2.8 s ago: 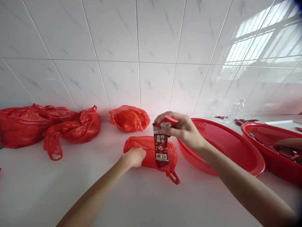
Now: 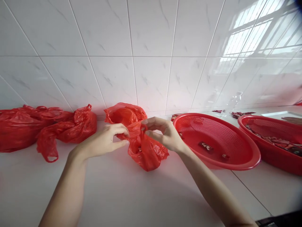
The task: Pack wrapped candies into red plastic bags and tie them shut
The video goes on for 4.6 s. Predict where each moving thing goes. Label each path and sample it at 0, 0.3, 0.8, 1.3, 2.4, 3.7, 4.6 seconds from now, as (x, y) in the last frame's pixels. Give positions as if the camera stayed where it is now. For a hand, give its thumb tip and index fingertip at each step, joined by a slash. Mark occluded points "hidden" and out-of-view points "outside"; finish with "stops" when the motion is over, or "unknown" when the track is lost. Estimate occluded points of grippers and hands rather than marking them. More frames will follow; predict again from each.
small red and white wrapped candies: (206, 147) (206, 147) (206, 147) (185, 135) (176, 117) (148, 133) (138, 118)
left hand: (130, 141)/(129, 140) (134, 138)/(135, 135) (136, 137)/(135, 137) (138, 139)/(137, 143) (136, 136)/(139, 135) (126, 130)/(135, 126) (140, 127)/(140, 132)
right hand: (148, 133)/(142, 125) (149, 132)/(141, 124) (224, 161)/(215, 152) (186, 145)/(182, 135) (178, 124)/(182, 121) (153, 138)/(145, 140) (148, 125)/(145, 125)

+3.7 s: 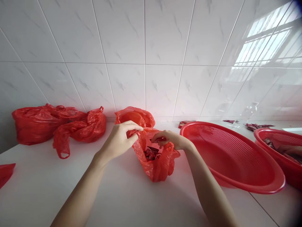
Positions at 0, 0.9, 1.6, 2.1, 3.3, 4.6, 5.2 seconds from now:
small red and white wrapped candies: (159, 139) (158, 126) (156, 129) (152, 128) (150, 128) (151, 130) hidden
left hand: (136, 134)/(145, 131) (151, 133)/(150, 138) (152, 136)/(152, 139) (152, 135)/(151, 139) (146, 128)/(145, 135) (147, 129)/(147, 133) (141, 131)/(144, 128)
right hand: (161, 145)/(153, 145) (159, 131)/(155, 131) (156, 131)/(156, 134) (154, 129)/(153, 132) (155, 126)/(152, 131) (156, 131)/(154, 135) (157, 145)/(156, 143)

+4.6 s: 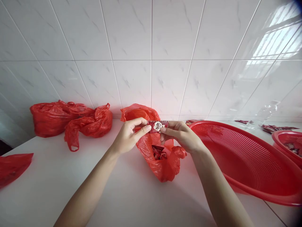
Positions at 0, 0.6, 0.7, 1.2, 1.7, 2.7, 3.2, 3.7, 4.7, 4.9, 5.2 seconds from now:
red plastic bag with handles: (161, 158) (164, 158) (164, 158) (157, 154) (157, 152) (148, 147) (154, 145) (159, 145) (156, 146) (156, 149) (154, 151)
left hand: (152, 126)/(152, 130) (146, 129)/(149, 126) (144, 128)/(148, 125) (137, 123)/(141, 117) (124, 111)/(123, 107) (151, 116)/(152, 119) (135, 119)/(138, 107) (140, 128)/(141, 107) (151, 121)/(154, 122) (154, 123)/(154, 127) (153, 124)/(152, 118)
right hand: (162, 128)/(159, 132) (162, 143)/(161, 141) (163, 142)/(164, 145) (188, 170)/(175, 153) (190, 112)/(185, 114) (149, 138)/(150, 125) (174, 113)/(172, 120) (179, 114)/(178, 119) (160, 122)/(164, 132) (156, 127)/(162, 137) (155, 135)/(163, 140)

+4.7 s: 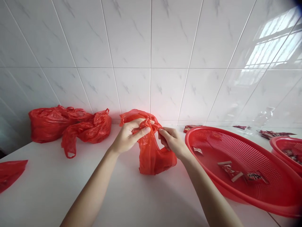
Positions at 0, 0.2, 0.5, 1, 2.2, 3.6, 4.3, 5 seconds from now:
red plastic bag with handles: (154, 153) (154, 156) (153, 159) (153, 161) (148, 155) (157, 164) (151, 163) (153, 159)
left hand: (150, 128)/(153, 128) (153, 130)/(153, 133) (152, 130)/(150, 124) (157, 139)/(154, 147) (146, 129)/(150, 125) (162, 142)/(164, 136) (150, 124)/(151, 128) (145, 120)/(147, 122)
right hand: (159, 128)/(162, 138) (154, 134)/(160, 143) (154, 142)/(162, 146) (159, 141)/(155, 139) (161, 139)/(161, 142) (159, 132)/(162, 134) (149, 153)/(154, 150) (149, 150)/(156, 151)

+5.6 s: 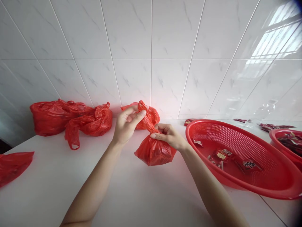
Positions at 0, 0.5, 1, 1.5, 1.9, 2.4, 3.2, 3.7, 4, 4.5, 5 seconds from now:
red plastic bag with handles: (155, 149) (156, 147) (153, 143) (154, 144) (153, 138) (156, 138) (150, 148) (152, 143) (153, 146) (156, 149) (155, 153)
left hand: (146, 112)/(147, 108) (158, 123)/(161, 126) (157, 124)/(159, 127) (153, 119)/(156, 121) (149, 116)/(152, 121) (148, 116)/(148, 120) (151, 117)/(154, 124) (151, 116)/(152, 122) (154, 118)/(155, 124) (149, 116)/(148, 108) (143, 112)/(140, 109)
right hand: (153, 136)/(157, 138) (156, 134)/(158, 135) (156, 132)/(155, 130) (161, 126)/(159, 126) (164, 129)/(163, 128) (163, 128)/(162, 129) (159, 129)/(157, 127) (159, 130)/(158, 125) (158, 132)/(154, 126) (156, 133)/(156, 133) (156, 136)/(153, 135)

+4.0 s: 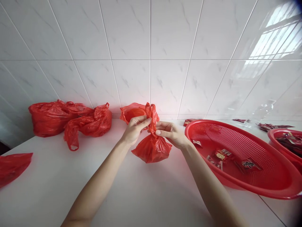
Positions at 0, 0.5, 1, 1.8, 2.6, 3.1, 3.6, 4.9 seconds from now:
red plastic bag with handles: (152, 147) (155, 150) (154, 154) (153, 144) (110, 132) (55, 145) (22, 153) (22, 153)
crumpled empty red plastic bag: hidden hidden hidden hidden hidden hidden (55, 110) (145, 126)
left hand: (153, 119)/(154, 125) (148, 116)/(147, 109) (142, 113)/(140, 110) (157, 123)/(156, 128) (96, 107)/(94, 109) unknown
right hand: (157, 133)/(153, 127) (155, 134)/(155, 134) (155, 137)/(153, 136) (157, 134)/(157, 130) (207, 110)/(203, 110) (238, 107)/(234, 108) (225, 108)/(219, 112) (157, 131)/(161, 111)

